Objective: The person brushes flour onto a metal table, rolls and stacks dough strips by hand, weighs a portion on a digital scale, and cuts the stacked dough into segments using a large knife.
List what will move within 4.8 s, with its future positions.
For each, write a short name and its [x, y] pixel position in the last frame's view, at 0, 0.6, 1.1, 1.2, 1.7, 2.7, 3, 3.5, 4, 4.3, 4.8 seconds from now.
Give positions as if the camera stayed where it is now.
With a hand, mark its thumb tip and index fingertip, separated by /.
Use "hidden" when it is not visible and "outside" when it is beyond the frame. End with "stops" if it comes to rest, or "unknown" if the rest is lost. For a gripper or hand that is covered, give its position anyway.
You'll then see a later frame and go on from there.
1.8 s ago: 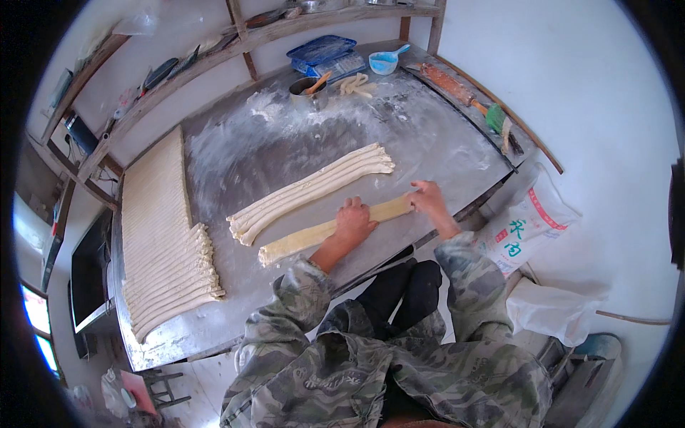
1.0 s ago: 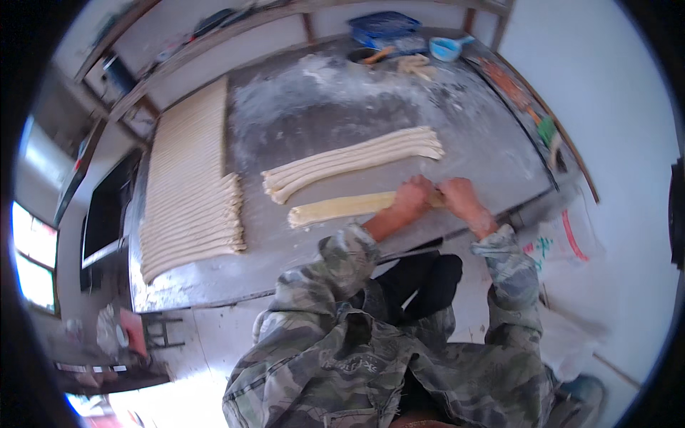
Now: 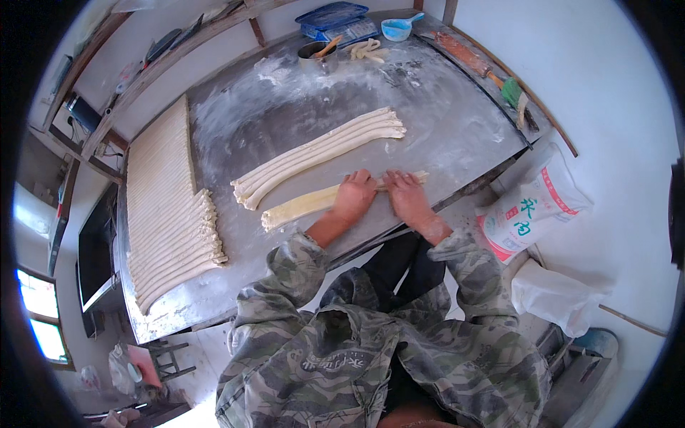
single long dough strip: [342, 195] [341, 197] [329, 203] [327, 204] [326, 204] [319, 208] [316, 209] [313, 209] [320, 207] [324, 181] [328, 186]
left hand: [373, 193]/[370, 186] [338, 209]/[337, 198] [302, 222]/[300, 212] [297, 225]/[296, 214] [278, 236]/[276, 225] [250, 245]/[248, 236] [254, 245]/[249, 234] [257, 249]/[253, 236] [262, 239]/[258, 231] [271, 223]/[266, 215] [270, 229]/[265, 216]
right hand: [395, 193]/[390, 176] [363, 201]/[358, 187] [340, 213]/[332, 196] [332, 216]/[324, 199] [301, 231]/[290, 215] [273, 246]/[262, 229] [272, 248]/[258, 230] [272, 248]/[260, 230] [369, 196]/[365, 184] [383, 172]/[380, 158] [314, 199]/[308, 185]

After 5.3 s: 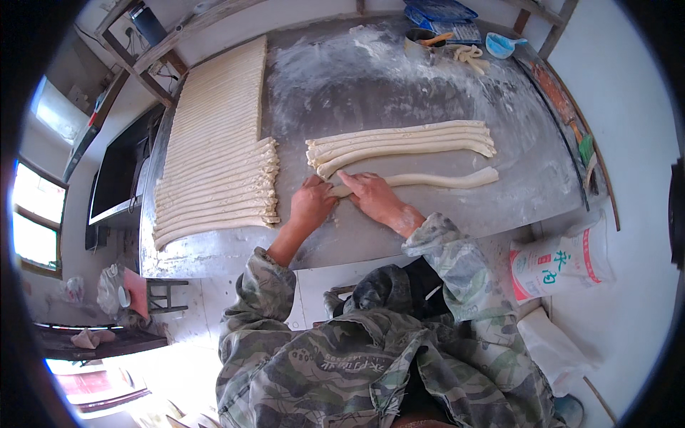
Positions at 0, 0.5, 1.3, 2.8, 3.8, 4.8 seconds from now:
single long dough strip: [407, 179] [405, 178] [404, 177] [422, 159] [409, 159] [401, 163]
left hand: [333, 199]/[331, 187] [335, 198]/[335, 187] [336, 195]/[334, 187] [371, 172]/[360, 143] [471, 163]/[459, 122] [469, 165]/[460, 127]
right hand: [350, 195]/[339, 175] [349, 196]/[338, 176] [358, 192]/[348, 171] [480, 165]/[483, 147] [489, 159]/[488, 143] [477, 160]/[465, 125]

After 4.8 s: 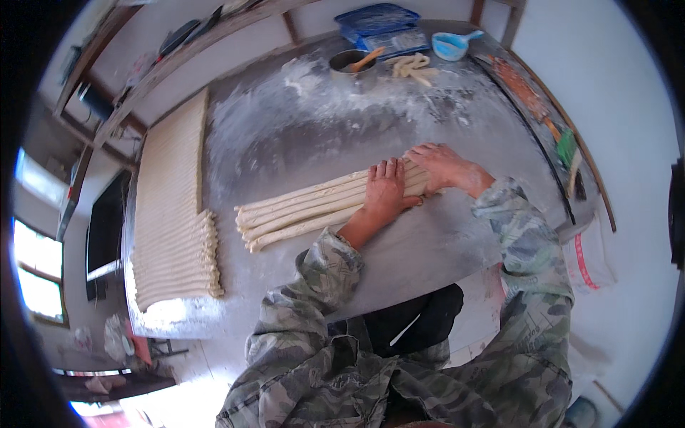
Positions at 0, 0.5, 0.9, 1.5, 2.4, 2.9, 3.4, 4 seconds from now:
single long dough strip: [332, 219] [333, 214] [342, 213] [351, 210] [305, 195] stops
bundle of dough strips: [332, 199] [329, 197] [339, 196] [348, 195] [308, 180] stops
bunch of dough scraps: [411, 67] [411, 67] [411, 67] [411, 67] [411, 67] [411, 67] [416, 80] [413, 91]
metal cup with brush: [352, 70] [352, 70] [352, 70] [352, 70] [353, 71] [338, 67] stops
left hand: [417, 203]/[400, 162] [308, 231]/[282, 192] [291, 237]/[267, 199] [417, 199]/[398, 157] [396, 102]/[379, 87] [411, 81]/[398, 62] [419, 91]/[409, 71] [418, 89]/[402, 86]
right hand: [428, 194]/[410, 155] [438, 190]/[419, 151] [441, 190]/[426, 150] [444, 189]/[440, 158] [484, 147]/[485, 135] stops

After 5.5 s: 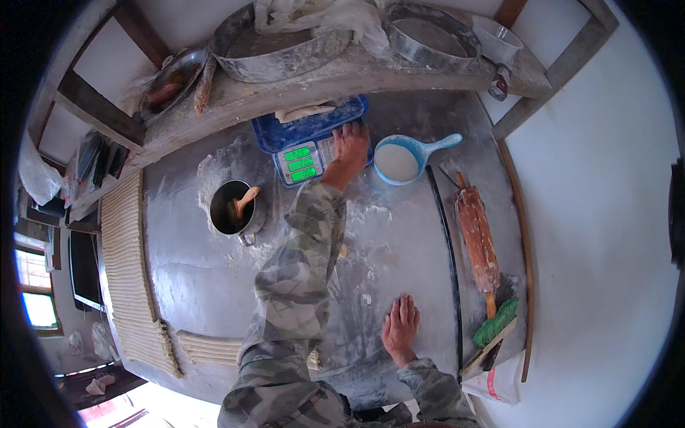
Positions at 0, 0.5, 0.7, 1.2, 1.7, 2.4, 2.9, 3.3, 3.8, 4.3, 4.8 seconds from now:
bunch of dough scraps: [305, 111] [336, 135] [348, 164] [363, 195] stops
blue digital scale: [319, 157] [331, 199] [348, 233] [360, 259] [360, 259] [360, 259] [360, 259] [360, 259] [360, 259] [360, 259] [354, 218]
blue scale tray: [310, 122] [334, 143] [344, 176] [356, 202] [356, 202] [356, 202] [356, 202] [356, 202] [356, 202] [356, 202] [357, 165]
light blue scoop: [398, 159] [412, 169] [423, 179] [432, 183] stops
small dough scrap: hidden hidden [336, 252] [336, 258] [336, 254] [337, 251] hidden hidden hidden [319, 164] [327, 138]
left hand: [360, 146]/[362, 124] [380, 190]/[383, 169] [394, 214]/[395, 193] [356, 274]/[346, 256] [354, 264]/[342, 260] [356, 260]/[344, 252] [350, 262]/[324, 245] [365, 275]/[350, 249] [360, 278]/[362, 268] [333, 189]/[325, 181] [302, 213]/[299, 208]
right hand: [387, 317]/[397, 300] [386, 314]/[396, 297] [386, 312]/[395, 295] [387, 310]/[394, 294] [386, 310]/[393, 293] [386, 310]/[394, 293] [386, 311]/[393, 293] [386, 309]/[394, 292] [387, 309]/[394, 293] [389, 309]/[396, 293] [393, 287]/[400, 271]

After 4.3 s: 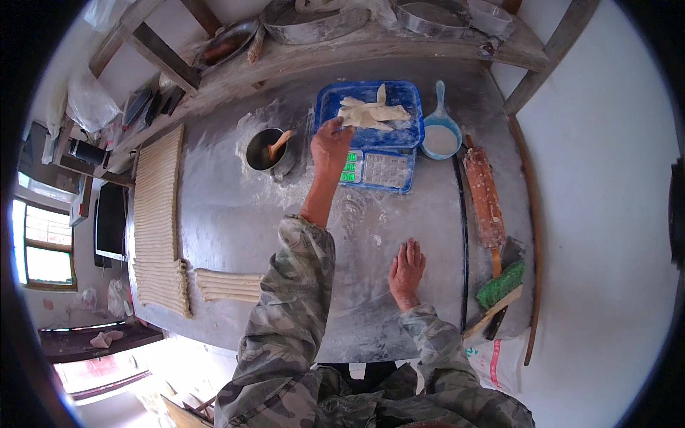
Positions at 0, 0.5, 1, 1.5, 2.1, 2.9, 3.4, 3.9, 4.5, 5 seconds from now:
bunch of dough scraps: [374, 112] [374, 112] [365, 119] [376, 147] [384, 193] [374, 208] hidden hidden [383, 191] [385, 194]
blue digital scale: [369, 167] [369, 166] [371, 169] [383, 197] [379, 248] stops
blue scale tray: [369, 114] [372, 117] [364, 121] [375, 148] [381, 193] [372, 204] [368, 199] [314, 190] [381, 195] [381, 195]
small dough scrap: [342, 122] [351, 102] [342, 107] [351, 133] [358, 168] hidden hidden hidden hidden [376, 159]
left hand: [350, 132]/[344, 127] [326, 165]/[323, 161] [336, 184]/[337, 176] [337, 210]/[336, 202] [322, 206]/[329, 206] [311, 190]/[319, 199] [297, 168]/[305, 172] [301, 167]/[307, 177] [322, 184]/[328, 189] [308, 218]/[315, 225]
right hand: [396, 260]/[404, 244] [400, 234]/[408, 218] [403, 167]/[405, 150] [406, 185]/[411, 181] [441, 206]/[436, 202] [457, 202]/[446, 206] [466, 186]/[455, 192] [469, 177]/[459, 184] [458, 195]/[452, 193] [452, 237]/[447, 237]

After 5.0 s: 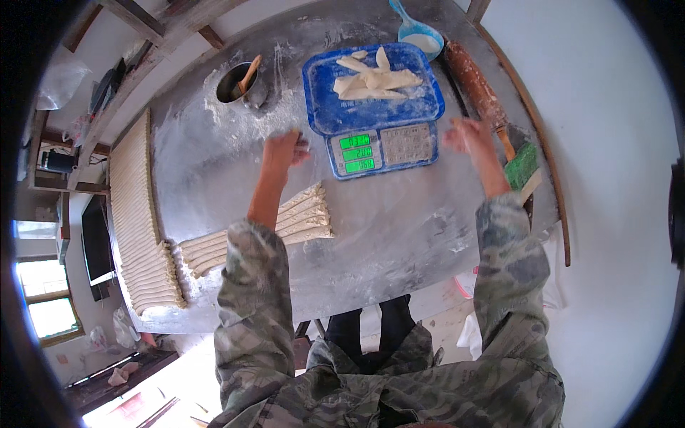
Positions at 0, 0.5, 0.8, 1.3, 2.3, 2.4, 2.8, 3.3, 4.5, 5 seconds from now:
green hand brush: [524, 172] [524, 172] [524, 172] [524, 172] [503, 107] [498, 91] stops
large cleaver: hidden [555, 195] [555, 195] [555, 195] [555, 195] [555, 195] [555, 195] [531, 226] [184, 301] [179, 302]
left hand: [296, 131]/[304, 141] [309, 237]/[309, 230] [331, 266]/[328, 259] [318, 279]/[315, 273] [350, 282]/[347, 279] [350, 288]/[346, 285] [342, 299]/[339, 298] [319, 310]/[317, 308] [234, 323]/[231, 320] [211, 308]/[209, 306]
right hand: [456, 120]/[450, 126] [446, 231]/[441, 229] [468, 237]/[464, 232] [521, 229]/[526, 229] [524, 147]/[523, 152] [521, 155]/[525, 161] [517, 215]/[526, 214] [528, 259]/[522, 253] [282, 300]/[289, 301] [280, 307]/[286, 305]

